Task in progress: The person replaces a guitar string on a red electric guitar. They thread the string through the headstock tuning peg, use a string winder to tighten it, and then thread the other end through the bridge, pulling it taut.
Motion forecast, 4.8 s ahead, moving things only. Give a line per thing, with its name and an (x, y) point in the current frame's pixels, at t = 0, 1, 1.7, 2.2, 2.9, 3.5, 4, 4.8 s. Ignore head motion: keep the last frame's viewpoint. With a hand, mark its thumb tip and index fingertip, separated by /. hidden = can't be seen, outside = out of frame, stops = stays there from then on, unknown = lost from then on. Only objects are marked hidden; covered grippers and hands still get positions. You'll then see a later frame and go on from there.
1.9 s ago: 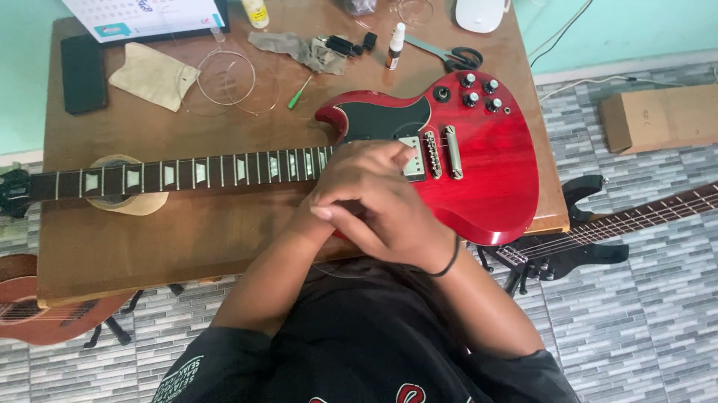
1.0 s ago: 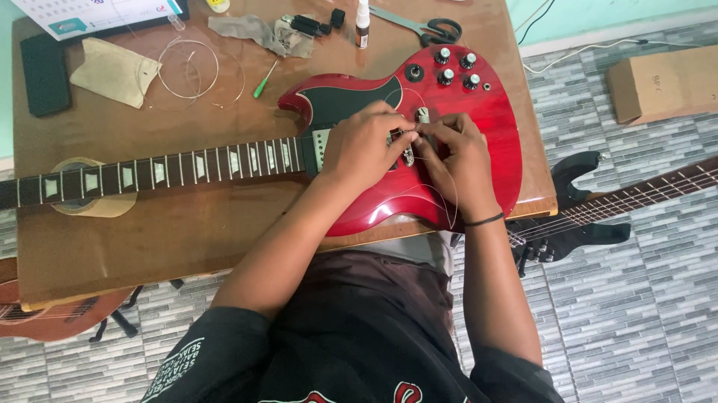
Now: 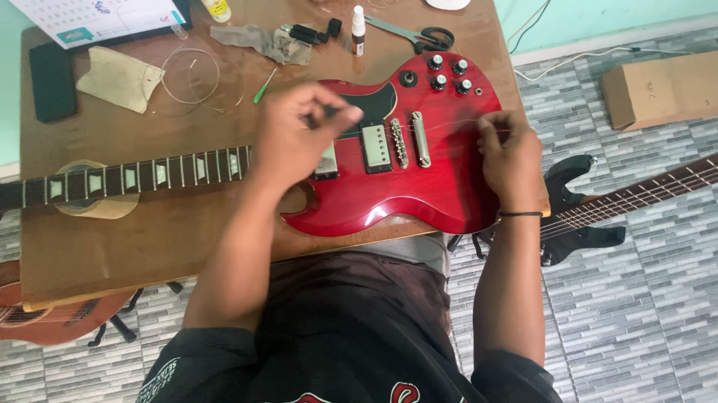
thin steel guitar string: (432, 125) (446, 121) (459, 116) (432, 127) (429, 116) (378, 128) (452, 122) (423, 120)
left hand: (353, 114)/(344, 108) (411, 121)/(403, 123) (404, 141)/(404, 140) (404, 132)/(410, 128) (399, 122)/(403, 115) (269, 66)/(268, 58) (420, 134)/(424, 107) (426, 106)/(424, 95)
right hand: (484, 123)/(482, 122) (510, 90)/(508, 92) (532, 75)/(535, 71) (440, 139)/(446, 128) (471, 106)/(464, 108) (488, 124)/(487, 132) (555, 82)/(549, 91) (419, 138)/(424, 128)

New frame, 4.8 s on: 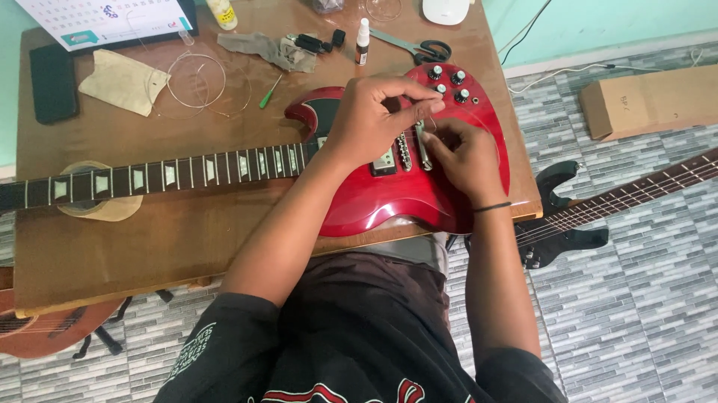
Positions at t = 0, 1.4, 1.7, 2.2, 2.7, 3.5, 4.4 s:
thin steel guitar string: (433, 121) (508, 120) (520, 121) (480, 133) (438, 156) (432, 178) (437, 176)
left hand: (442, 106)/(440, 96) (408, 137)/(412, 130) (411, 130)/(408, 130) (408, 131)/(404, 142) (409, 138)/(401, 150) (409, 138)/(404, 152) (419, 150)/(413, 151)
right hand: (426, 139)/(430, 130) (679, 88)/(655, 88) (706, 102)/(678, 94) (565, 99)/(551, 139) (430, 130)/(431, 128) (445, 123)/(446, 130) (445, 120)/(445, 125)

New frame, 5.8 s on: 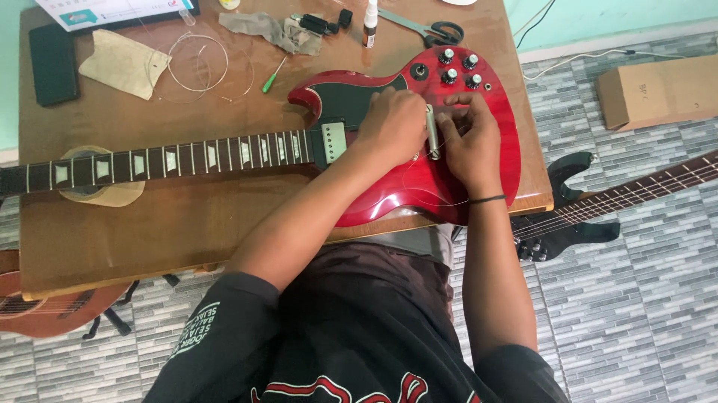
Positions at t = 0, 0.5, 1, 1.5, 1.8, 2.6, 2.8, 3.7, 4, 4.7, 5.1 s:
thin steel guitar string: (440, 174) (440, 175) (440, 174) (437, 173) (436, 171) (436, 171) (436, 173) (444, 135) (409, 125) (353, 91) (312, 54)
left hand: (421, 130)/(413, 128) (421, 134)/(420, 133) (428, 118)/(416, 119) (425, 123)/(411, 134) (421, 115)/(411, 127) (417, 115)/(409, 127) (422, 123)/(414, 123) (437, 86)/(445, 90) (420, 115)/(400, 122) (283, 65)/(290, 67) (152, 26)/(185, 24)
right hand: (444, 120)/(448, 105) (449, 118)/(452, 99) (449, 115)/(456, 97) (457, 116)/(464, 89) (458, 118)/(466, 88) (446, 119)/(459, 82) (449, 119)/(468, 78) (453, 120)/(480, 77) (398, 135)/(410, 109) (395, 107)/(398, 122) (462, 88)/(459, 108)

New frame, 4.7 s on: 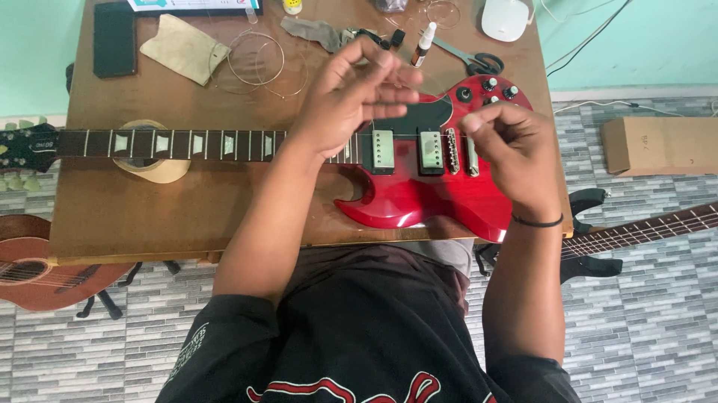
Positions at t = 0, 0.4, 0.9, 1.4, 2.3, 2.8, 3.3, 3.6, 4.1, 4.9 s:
thin steel guitar string: (438, 98) (411, 61) (427, 109) (429, 128) (440, 147) (424, 128) (414, 182) (419, 152) (405, 165) (437, 149)
left hand: (388, 67)/(389, 70) (279, 16)/(301, 20) (194, 17)/(222, 42) (316, 77)/(327, 100) (425, 143)/(429, 154) (358, 135)/(371, 167) (367, 112)/(442, 135) (363, 94)/(388, 93) (391, 105)/(413, 122) (417, 159)/(418, 152)
right hand: (468, 118)/(467, 132) (537, 109)/(527, 126) (544, 121)/(541, 126) (628, 128)/(626, 135) (450, 155)/(444, 121) (494, 127)/(492, 128) (429, 197)/(447, 184) (440, 176)/(476, 163) (405, 192)/(431, 160) (480, 129)/(453, 135)

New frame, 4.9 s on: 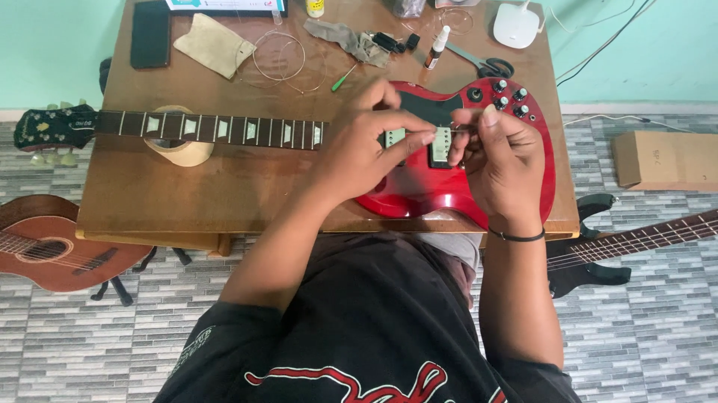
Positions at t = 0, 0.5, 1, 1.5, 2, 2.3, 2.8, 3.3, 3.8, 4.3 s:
thin steel guitar string: (447, 129) (414, 110) (426, 110) (429, 129) (419, 165) (435, 149) (431, 138) (434, 149) (417, 153) (416, 172)
left hand: (427, 135)/(429, 129) (392, 78)/(381, 63) (391, 83)/(395, 67) (396, 87)/(403, 89) (437, 113)/(420, 106) (425, 99)/(398, 98) (428, 103)/(407, 101) (427, 121)/(428, 102) (414, 130)/(415, 121) (435, 125)/(416, 140)
right hand: (487, 112)/(462, 118) (446, 139)/(412, 166) (480, 134)/(458, 136) (460, 153)/(462, 143) (449, 131)/(447, 119) (460, 127)/(481, 93) (449, 137)/(447, 129) (456, 132)/(457, 108) (439, 144)/(430, 142) (444, 141)/(442, 144)

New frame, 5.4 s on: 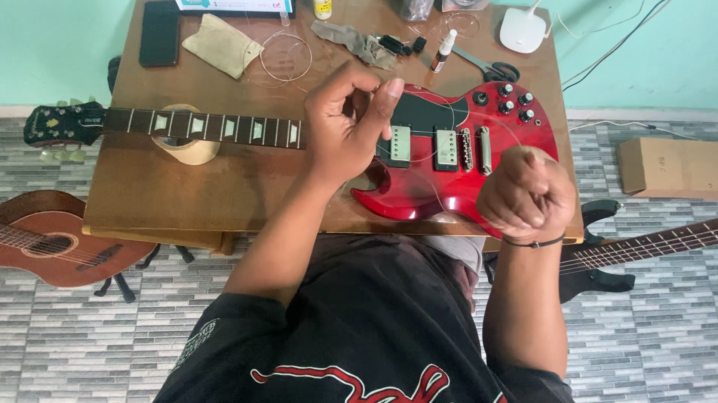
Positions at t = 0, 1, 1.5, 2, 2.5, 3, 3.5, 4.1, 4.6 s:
thin steel guitar string: (443, 134) (436, 128) (435, 168) (428, 157) (428, 123) (462, 104) (445, 127) (435, 127) (442, 143)
left hand: (396, 87)/(384, 111) (427, 104)/(420, 128) (411, 91)/(408, 116) (384, 82)/(363, 106) (364, 75)/(349, 98) (431, 121)/(399, 152) (401, 173)/(436, 161) (403, 101)/(403, 129) (423, 101)/(415, 133)
right hand: (528, 159)/(542, 192) (463, 139)/(453, 124) (486, 145)/(491, 102) (528, 133)/(515, 152) (529, 138)/(523, 155) (505, 127)/(484, 149) (490, 147)/(487, 176) (534, 128)/(518, 132) (519, 146)/(505, 130)

